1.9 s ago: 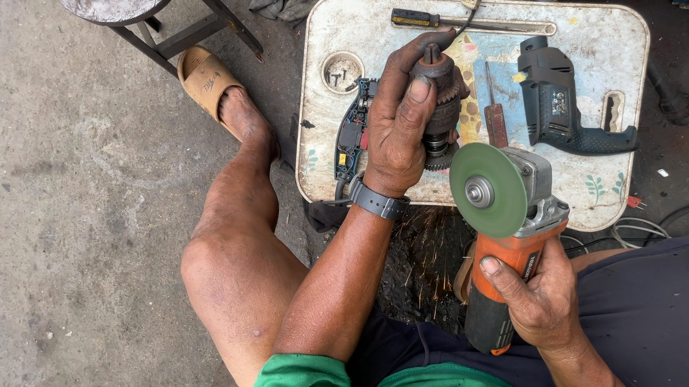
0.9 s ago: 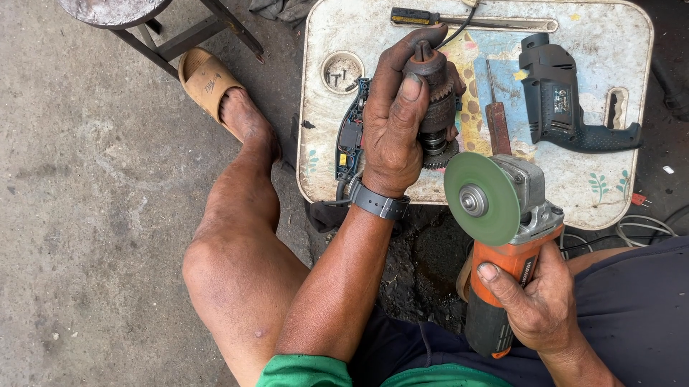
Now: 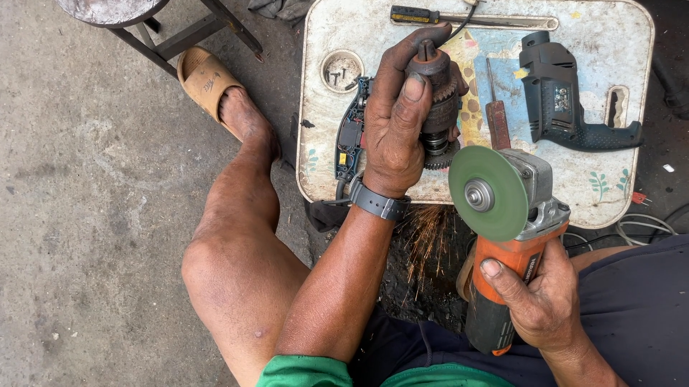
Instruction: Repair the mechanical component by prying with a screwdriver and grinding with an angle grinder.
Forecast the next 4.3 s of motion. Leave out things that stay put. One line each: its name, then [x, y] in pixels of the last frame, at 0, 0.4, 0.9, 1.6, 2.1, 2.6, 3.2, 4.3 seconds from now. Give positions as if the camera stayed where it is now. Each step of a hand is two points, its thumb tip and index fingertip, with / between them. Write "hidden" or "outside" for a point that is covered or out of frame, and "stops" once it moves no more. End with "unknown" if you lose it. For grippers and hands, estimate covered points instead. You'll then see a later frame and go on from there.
left hand: [418, 83]/[438, 35] [421, 82]/[440, 38] [411, 80]/[429, 34] [415, 80]/[433, 35] [419, 85]/[433, 35] [415, 81]/[430, 35] [396, 78]/[421, 25] [405, 81]/[433, 29]

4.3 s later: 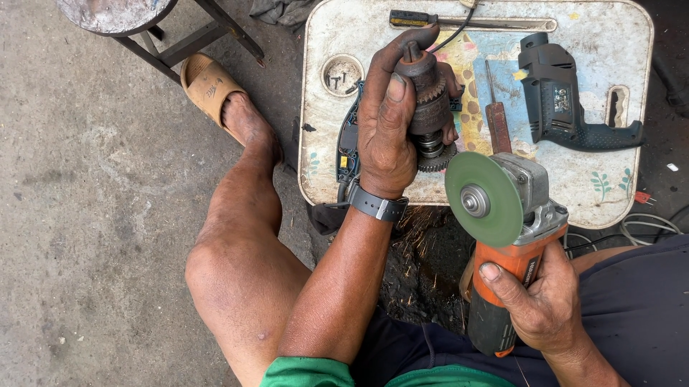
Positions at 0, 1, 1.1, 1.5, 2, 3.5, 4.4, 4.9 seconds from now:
metal drill chuck with gear: [428, 106] [418, 104] [412, 103] [413, 106] [416, 106] [417, 108] [420, 109] [421, 79]
orange angle grinder with green disc: [508, 244] [509, 252] [512, 252] [505, 249] [503, 247] [504, 253] [503, 249] [516, 227]
left hand: [401, 85]/[429, 34] [385, 78]/[418, 31] [379, 78]/[412, 30] [381, 80]/[414, 33] [385, 80]/[419, 36] [404, 93]/[419, 39] [408, 99]/[423, 39] [410, 62]/outside
right hand: [494, 271]/[518, 214] [498, 276]/[519, 224] [499, 274]/[517, 228] [491, 273]/[513, 218] [490, 272]/[516, 214] [490, 278]/[509, 227] [489, 273]/[513, 215] [505, 255]/[531, 191]

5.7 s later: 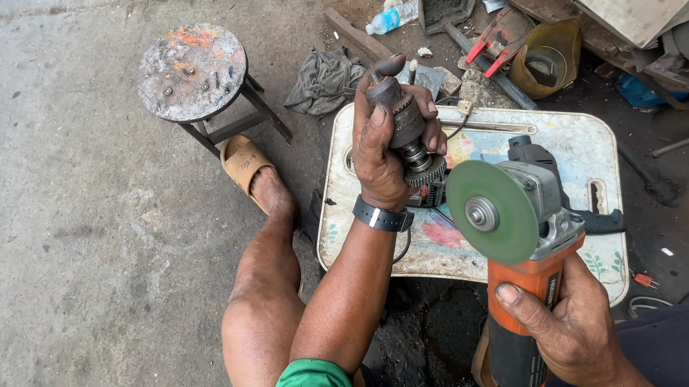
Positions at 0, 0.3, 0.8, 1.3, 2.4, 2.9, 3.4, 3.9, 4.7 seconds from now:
metal drill chuck with gear: [404, 126] [402, 140] [406, 145] [412, 148] [394, 143] [400, 148] [402, 148] [413, 152] [386, 143]
orange angle grinder with green disc: [520, 262] [517, 266] [519, 271] [517, 269] [513, 285] [511, 281] [511, 279] [516, 272] [512, 284]
left hand: [385, 111]/[399, 64] [386, 127]/[398, 73] [392, 134]/[402, 76] [399, 138]/[408, 78] [372, 129]/[389, 75] [379, 137]/[399, 84] [383, 139]/[401, 83] [396, 146]/[414, 87] [357, 129]/[385, 81]
right hand: [512, 290]/[525, 228] [509, 296]/[523, 229] [513, 301]/[530, 235] [512, 301]/[529, 234] [506, 311]/[524, 243] [506, 309]/[524, 240] [505, 305]/[520, 236] [507, 299]/[522, 234] [505, 314]/[523, 243]

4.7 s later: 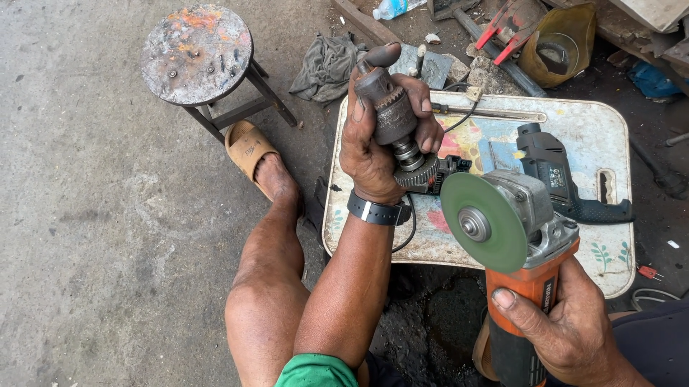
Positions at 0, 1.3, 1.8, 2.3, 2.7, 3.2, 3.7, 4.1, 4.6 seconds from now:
metal drill chuck with gear: [394, 120] [413, 129] [407, 128] [395, 124] [404, 128] [412, 131] [398, 124] [388, 124] [399, 128]
left hand: [365, 105]/[395, 56] [395, 125]/[419, 60] [387, 116]/[410, 60] [371, 114]/[398, 60] [381, 116]/[408, 62] [393, 125]/[418, 64] [373, 113]/[401, 60] [360, 113]/[391, 60] [374, 118]/[405, 64]
right hand: [510, 297]/[530, 228] [509, 288]/[524, 224] [507, 295]/[522, 230] [504, 295]/[520, 230] [506, 292]/[522, 227] [509, 290]/[521, 228] [505, 297]/[516, 236] [504, 298]/[518, 229] [504, 295]/[519, 227]

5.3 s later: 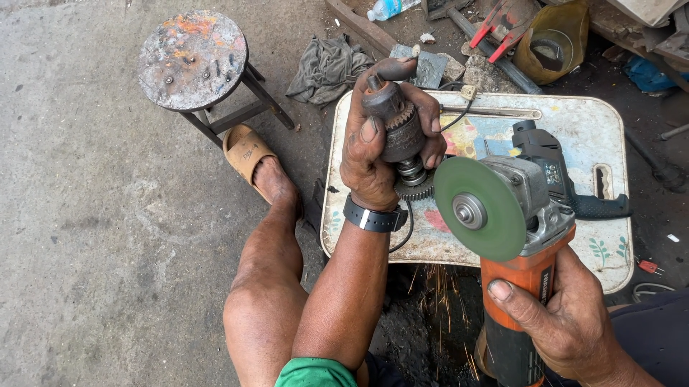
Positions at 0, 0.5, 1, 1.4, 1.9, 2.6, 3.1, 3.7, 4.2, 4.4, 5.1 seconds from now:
metal drill chuck with gear: [401, 134] [376, 128] [381, 130] [385, 131] [389, 131] [369, 133] [376, 136] [389, 139] [383, 119] [386, 120] [380, 123]
orange angle grinder with green disc: [512, 259] [505, 271] [502, 269] [503, 267] [504, 267] [499, 274] [497, 272] [505, 266] [522, 263] [525, 261] [513, 268]
left hand: [379, 127]/[407, 70] [342, 111]/[378, 64] [351, 119]/[384, 68] [359, 122]/[387, 70] [363, 123]/[395, 69] [354, 138]/[367, 71] [362, 141]/[375, 73] [381, 145]/[391, 78] [353, 109]/[377, 77] [352, 106]/[384, 75] [340, 101]/[384, 79]
right hand: [506, 288]/[521, 220] [501, 298]/[516, 228] [499, 295]/[512, 227] [498, 293]/[514, 223] [501, 295]/[518, 225] [495, 299]/[512, 228] [494, 298]/[508, 228] [502, 294]/[517, 222] [517, 289]/[531, 221] [517, 288]/[530, 223] [508, 295]/[528, 222]

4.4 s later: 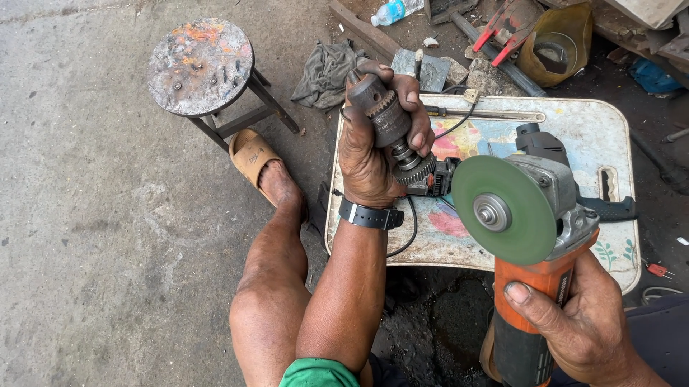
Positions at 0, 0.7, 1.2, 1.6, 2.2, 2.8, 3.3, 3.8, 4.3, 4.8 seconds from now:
metal drill chuck with gear: [389, 125] [383, 128] [379, 132] [392, 137] [399, 138] [382, 133] [387, 135] [397, 138] [405, 138] [390, 134]
orange angle grinder with green disc: [529, 263] [516, 270] [513, 272] [511, 269] [510, 267] [512, 276] [506, 274] [507, 270] [510, 266] [510, 272]
left hand: [355, 112]/[387, 82] [344, 107]/[386, 86] [346, 111]/[378, 94] [372, 130]/[394, 95] [384, 129]/[401, 94] [355, 115]/[384, 92] [363, 121]/[389, 95] [382, 126]/[399, 95] [392, 131]/[407, 98] [371, 121]/[392, 94]
right hand: [520, 290]/[533, 226] [512, 298]/[531, 225] [509, 298]/[528, 225] [507, 296]/[522, 227] [505, 294]/[520, 225] [509, 301]/[529, 228] [501, 298]/[518, 229] [504, 296]/[519, 227] [505, 292]/[520, 224] [508, 299]/[525, 231]

